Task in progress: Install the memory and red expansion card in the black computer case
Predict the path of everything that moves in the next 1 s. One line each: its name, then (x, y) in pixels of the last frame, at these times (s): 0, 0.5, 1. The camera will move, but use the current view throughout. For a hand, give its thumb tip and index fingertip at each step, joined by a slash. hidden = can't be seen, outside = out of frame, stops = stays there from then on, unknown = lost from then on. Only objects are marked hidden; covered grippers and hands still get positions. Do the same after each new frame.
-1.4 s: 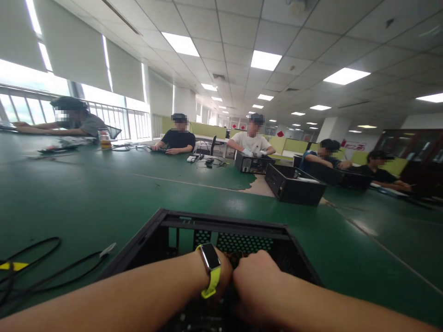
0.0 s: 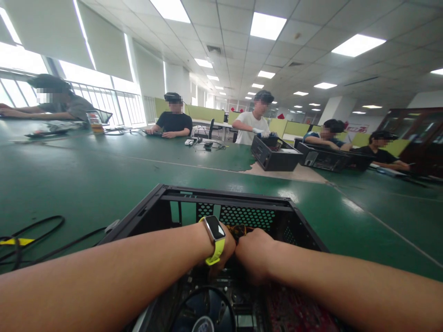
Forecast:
black computer case: (221, 266) (221, 266) (232, 225)
right hand: (252, 282)/(243, 262) (248, 286)/(245, 263) (270, 245)/(262, 223)

